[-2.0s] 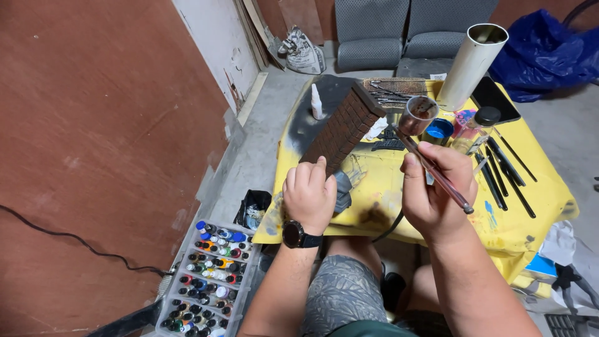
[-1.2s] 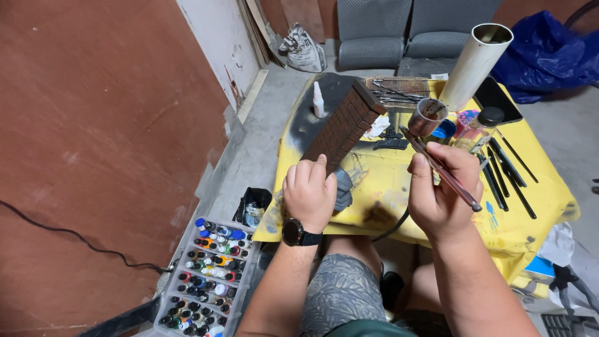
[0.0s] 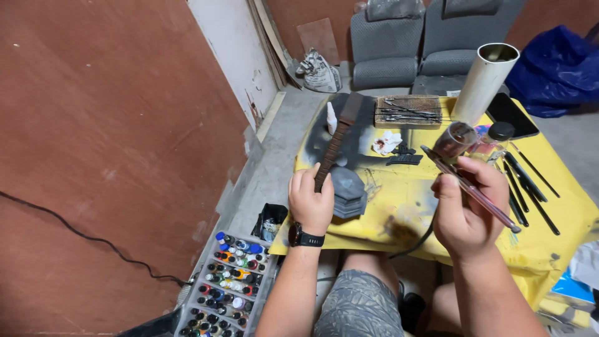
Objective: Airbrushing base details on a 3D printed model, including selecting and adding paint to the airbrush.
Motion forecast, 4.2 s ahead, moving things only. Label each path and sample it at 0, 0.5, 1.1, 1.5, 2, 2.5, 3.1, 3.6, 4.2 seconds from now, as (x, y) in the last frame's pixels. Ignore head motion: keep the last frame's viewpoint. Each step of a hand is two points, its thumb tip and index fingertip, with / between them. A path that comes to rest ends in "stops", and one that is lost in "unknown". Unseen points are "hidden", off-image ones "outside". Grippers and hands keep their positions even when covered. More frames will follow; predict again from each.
brick wall model with gray octagonal base: (335, 150) (335, 155) (347, 160) (351, 156) (356, 160) (354, 154) (356, 164) stops
red-handled airbrush with paint cup: (459, 178) (456, 185) (459, 187) (457, 189) (471, 193) (457, 187) (425, 141) (424, 142) (419, 147)
left hand: (325, 176)/(319, 167) (327, 174)/(322, 170) (337, 168)/(336, 162) (375, 175)/(320, 142) (367, 177)/(346, 139) (352, 173)/(337, 187) (349, 182)/(341, 170) stops
right hand: (449, 178)/(464, 164) (447, 185)/(459, 171) (451, 188)/(461, 175) (450, 189)/(461, 177) (463, 193)/(474, 180) (448, 187)/(456, 173) (422, 137)/(425, 124) (418, 137)/(426, 127) (412, 144)/(419, 136)

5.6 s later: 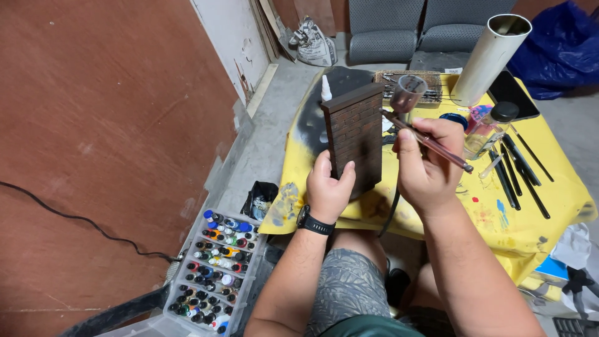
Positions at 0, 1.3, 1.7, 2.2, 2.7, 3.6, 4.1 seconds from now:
brick wall model with gray octagonal base: (356, 145) (353, 145) (355, 145) (337, 140) (343, 136) (356, 146) (358, 142)
red-handled airbrush with paint cup: (416, 134) (393, 146) (428, 125) (450, 173) (456, 192) (465, 200) (461, 202)
left hand: (350, 165)/(338, 153) (349, 165)/(340, 153) (351, 167)/(338, 154) (334, 163)/(321, 158) (345, 160)/(332, 158) (370, 170)/(345, 107) (376, 148)/(325, 115)
right hand: (408, 130)/(418, 124) (385, 145)/(396, 137) (421, 122)/(431, 115) (442, 168)/(452, 156) (452, 188)/(459, 177) (459, 198)/(470, 185) (453, 202)/(463, 188)

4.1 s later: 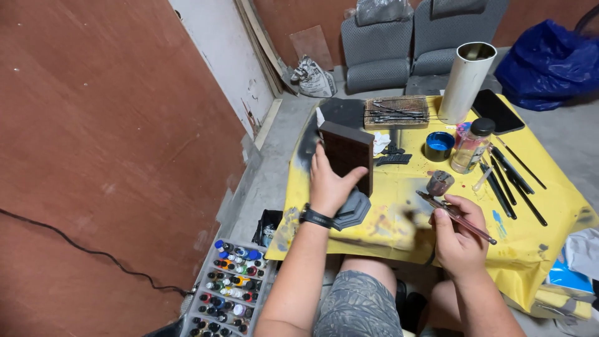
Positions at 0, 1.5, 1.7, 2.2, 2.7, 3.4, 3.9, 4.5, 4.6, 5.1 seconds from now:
brick wall model with gray octagonal base: (348, 164) (336, 157) stops
red-handled airbrush with paint cup: (447, 212) (437, 213) (438, 208) (424, 240) (428, 251) (430, 241) (444, 211) (436, 187) (434, 176) (369, 137)
left hand: (364, 168)/(317, 142) (330, 186)/(324, 188) (332, 189)/(324, 191) (333, 191)/(324, 190) (334, 190)/(327, 188) (334, 189)/(326, 188) (334, 189)/(327, 184) (334, 193)/(319, 193) stops
right hand: (440, 212)/(448, 199) (431, 213)/(438, 203) (432, 208)/(439, 199) (410, 235)/(401, 227) (418, 251)/(406, 251) (420, 250)/(413, 241) (438, 215)/(440, 201) (432, 187)/(442, 177) (429, 175)/(441, 164) (364, 136)/(368, 127)

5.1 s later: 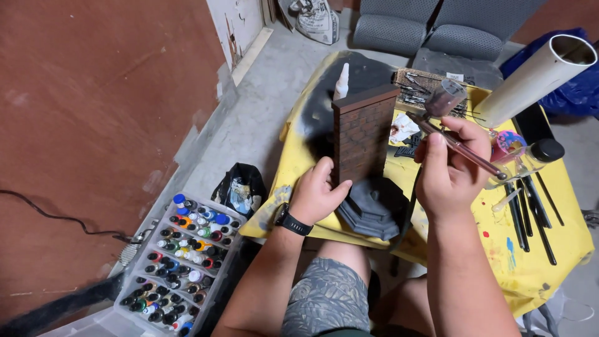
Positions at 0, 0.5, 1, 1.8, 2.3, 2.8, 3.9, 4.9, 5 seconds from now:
red-handled airbrush with paint cup: (445, 139) (441, 138) (436, 136) (437, 135) (436, 135) (436, 134) (436, 134) (417, 149) (416, 150)
right hand: (438, 135)/(448, 125) (433, 134)/(443, 124) (431, 135)/(440, 124) (430, 132)/(441, 125) (429, 133)/(440, 126) (429, 132)/(440, 125) (431, 126)/(442, 119) (408, 146)/(416, 133) (406, 145)/(415, 134)

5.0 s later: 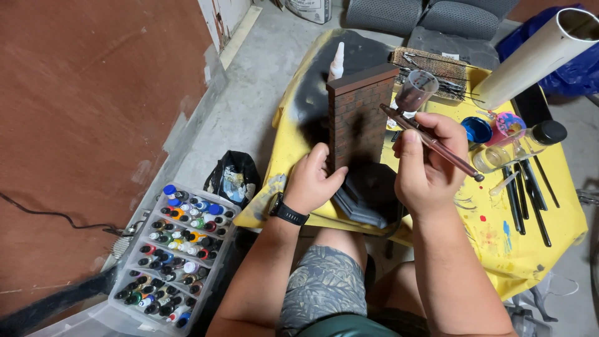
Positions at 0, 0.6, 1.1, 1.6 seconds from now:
red-handled airbrush with paint cup: (420, 134) (399, 139) (394, 140) (404, 138)
right hand: (410, 130)/(419, 117) (386, 136)/(396, 126) (385, 137)/(396, 129) (394, 134)/(405, 123)

